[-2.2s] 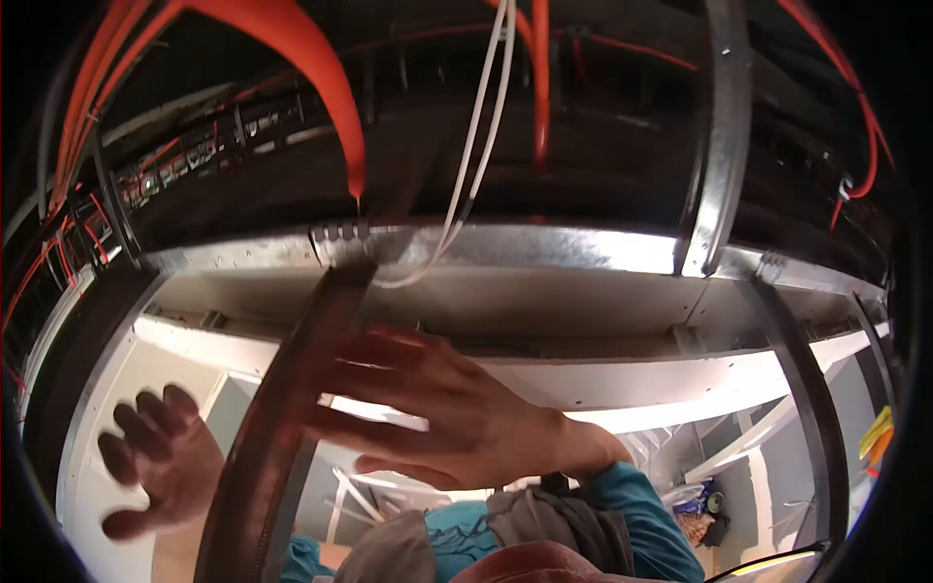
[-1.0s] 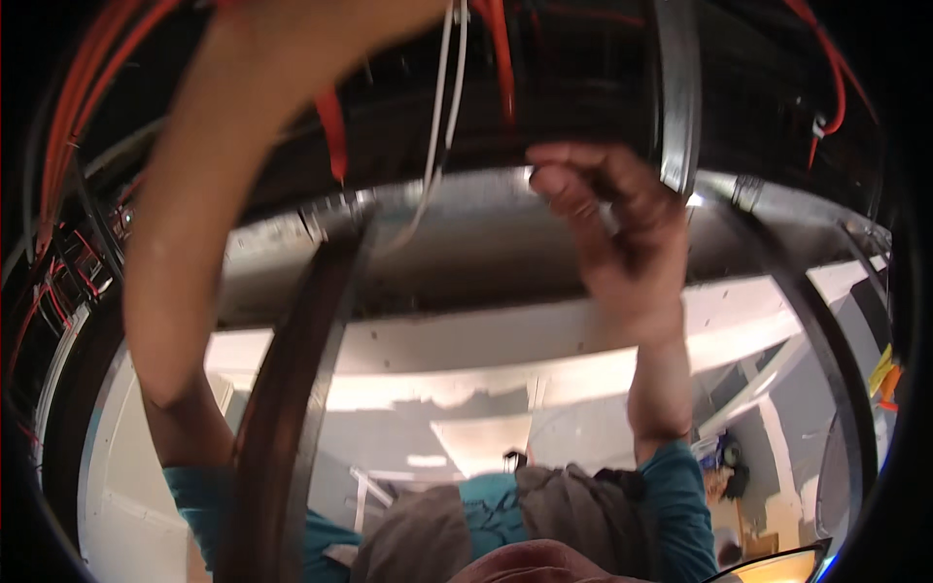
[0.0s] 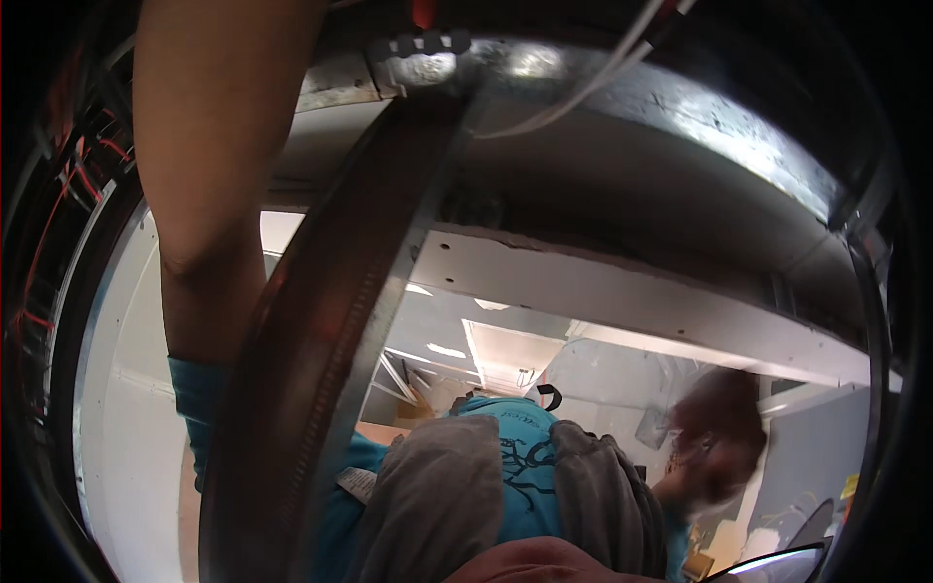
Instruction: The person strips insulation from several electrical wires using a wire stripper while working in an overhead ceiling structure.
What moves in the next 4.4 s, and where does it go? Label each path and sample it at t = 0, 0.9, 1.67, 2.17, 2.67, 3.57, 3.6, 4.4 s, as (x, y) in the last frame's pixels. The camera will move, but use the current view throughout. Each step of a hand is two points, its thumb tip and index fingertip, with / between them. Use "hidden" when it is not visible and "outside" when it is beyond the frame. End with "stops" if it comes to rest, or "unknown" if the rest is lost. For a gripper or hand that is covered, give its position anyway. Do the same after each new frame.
red and black wire stripper pliers: hidden hidden hidden (571, 439) (615, 429) (791, 37) (775, 19) hidden
bunch of green and white wires: (630, 51) (622, 19) (593, 52) hidden hidden hidden hidden hidden
left hand: outside (156, 84)/(160, 64) unknown
right hand: (654, 400)/(662, 389) (560, 442)/(560, 440) (559, 444)/(563, 441) (575, 456)/(585, 450) (584, 461)/(594, 444) (795, 78)/(761, 32) (779, 64)/(747, 24) unknown

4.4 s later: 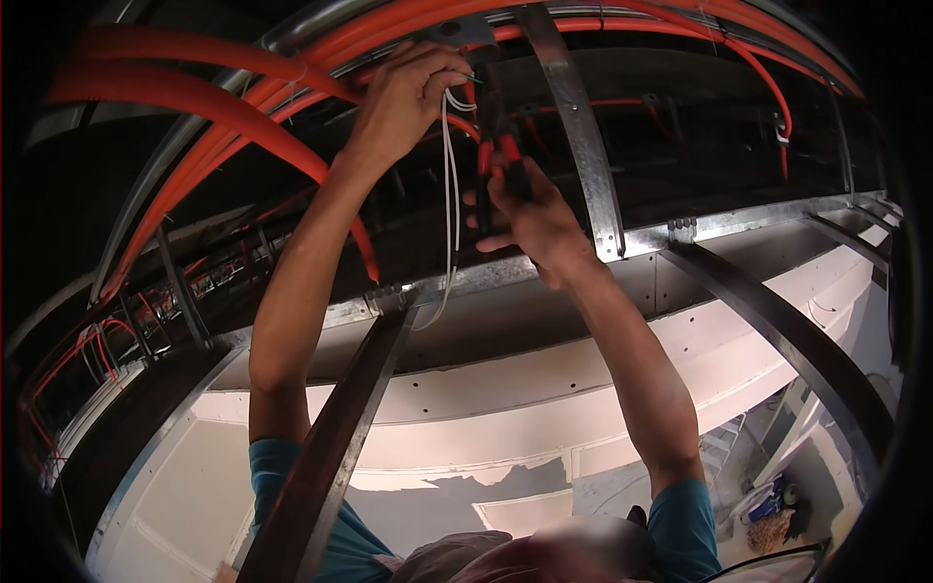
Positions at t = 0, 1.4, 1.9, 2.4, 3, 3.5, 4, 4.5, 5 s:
red and black wire stripper pliers: (496, 150) (491, 141) (507, 152) (541, 140) (537, 156) (476, 129) (491, 136) (496, 141) (486, 135)
left hand: (456, 75)/(464, 65) (462, 76)/(466, 66) (459, 90)/(463, 81) (464, 89)/(461, 91) (455, 86)/(457, 85) (470, 64)/(471, 63) stops
right hand: (489, 174)/(491, 164) (482, 165)/(479, 151) (511, 164)/(508, 165) (513, 138)/(530, 162) (512, 156)/(520, 172) (454, 147)/(451, 149) (482, 145)/(473, 167) (481, 156)/(476, 158) (469, 153)/(470, 142)

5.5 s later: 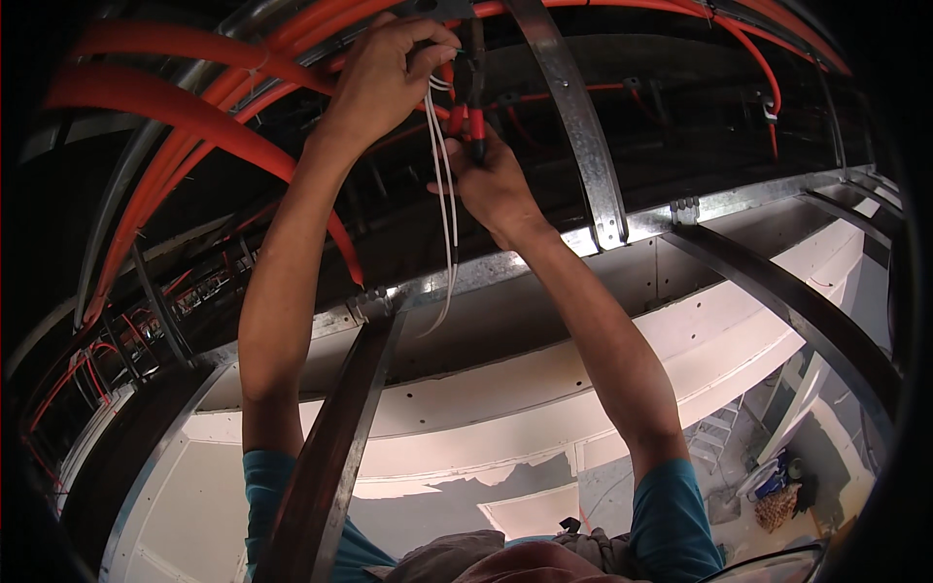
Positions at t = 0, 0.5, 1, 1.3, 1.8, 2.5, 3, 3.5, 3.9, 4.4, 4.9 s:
red and black wire stripper pliers: (466, 120) (498, 126) (524, 101) (518, 71) (498, 24) (504, 100) (500, 112) (490, 105) (490, 100) (525, 136) (596, 153)
bunch of green and white wires: (440, 77) (446, 84) (448, 86) (446, 85) (437, 87) (448, 87) (454, 86) (455, 69) (458, 70) (449, 71) (450, 69)
left hand: (450, 51)/(450, 45) (448, 64)/(447, 58) (443, 62)/(449, 57) (442, 64)/(447, 58) (438, 67)/(444, 62) (436, 68)/(444, 60) (445, 62)/(454, 52) (453, 41)/(452, 33) (456, 28)/(454, 29) (447, 50)/(445, 46) (451, 48)/(452, 42)
right hand: (446, 141)/(444, 127) (484, 140)/(485, 156) (601, 92)/(559, 63) (583, 158)/(584, 32) outside (545, 164)/(558, 51) (590, 236)/(554, 124) (474, 151)/(468, 134) (477, 118)/(479, 115) (526, 151)/(522, 169) (605, 177)/(596, 177)

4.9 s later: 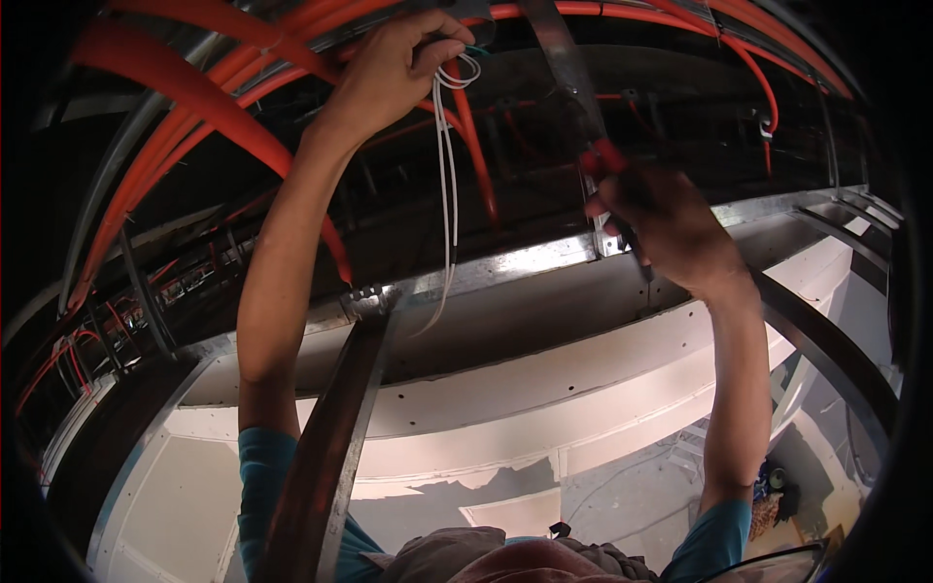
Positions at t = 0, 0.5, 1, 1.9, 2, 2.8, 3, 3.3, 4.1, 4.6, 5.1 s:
red and black wire stripper pliers: (601, 160) (630, 106) (618, 93) (593, 92) (592, 91) (589, 107) (592, 99) (592, 91) (596, 86) (586, 107) (592, 100)
bunch of green and white wires: (459, 67) (467, 56) (471, 47) stops
left hand: (462, 47)/(463, 40) (481, 75)/(466, 58) (495, 72)/(487, 55) (482, 62)/(476, 58) (481, 61)/(476, 57) (479, 63)/(479, 60) (479, 63)/(478, 62) (478, 61)/(478, 57) (480, 60)/(483, 57) stops
right hand: (609, 184)/(599, 184) (653, 126)/(649, 110) (657, 118)/(640, 91) (638, 114)/(613, 83) (635, 109)/(615, 81) (597, 124)/(598, 100) (622, 120)/(604, 90) (629, 105)/(611, 80) (640, 97)/(615, 71) (593, 126)/(591, 105) (627, 111)/(611, 90)

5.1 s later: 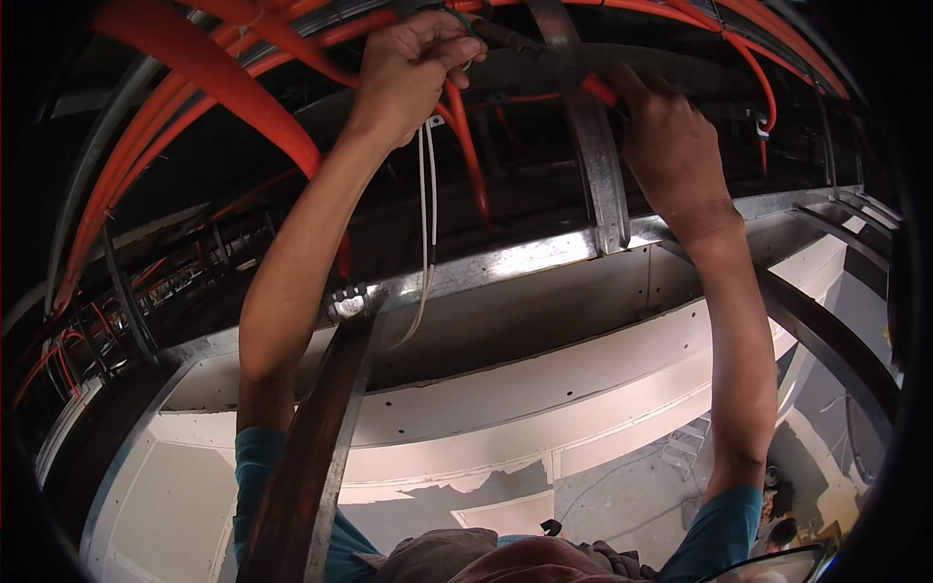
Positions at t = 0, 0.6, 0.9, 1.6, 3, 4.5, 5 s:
left hand: (477, 44)/(481, 39) (472, 45)/(477, 38) (473, 46)/(477, 42) (475, 46)/(477, 41) (474, 45)/(480, 44) (470, 45)/(479, 31) (457, 31)/(474, 27)
right hand: (631, 101)/(615, 78) (644, 92)/(624, 67) (629, 98)/(619, 72) (645, 99)/(613, 67) (634, 97)/(612, 67) (629, 102)/(612, 77) (603, 113)/(596, 102)

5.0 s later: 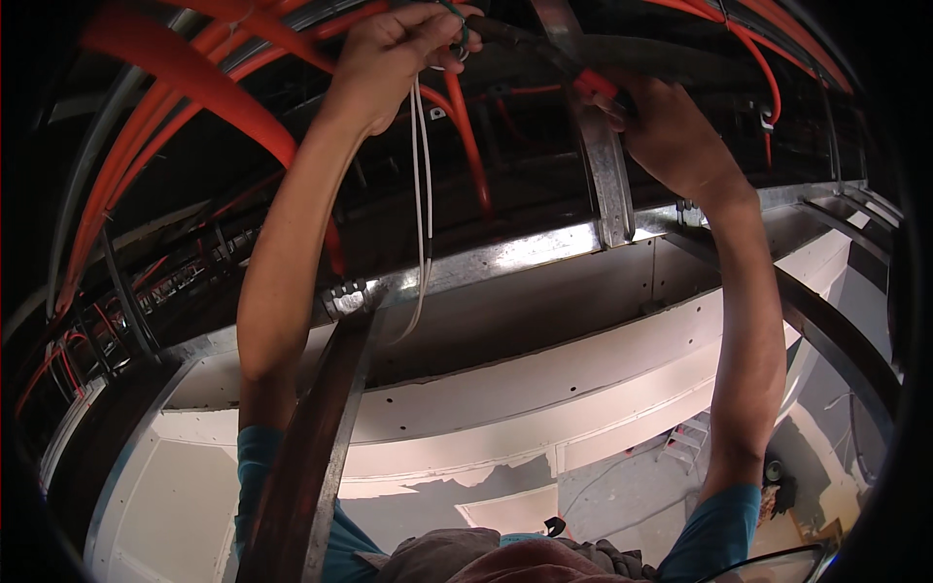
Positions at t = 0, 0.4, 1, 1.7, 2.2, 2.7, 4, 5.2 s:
right hand: (603, 104)/(596, 93) (646, 97)/(603, 60) (606, 96)/(599, 72) (649, 86)/(622, 59) (623, 99)/(606, 70) (637, 97)/(613, 69) (618, 101)/(606, 71) (643, 94)/(616, 63)

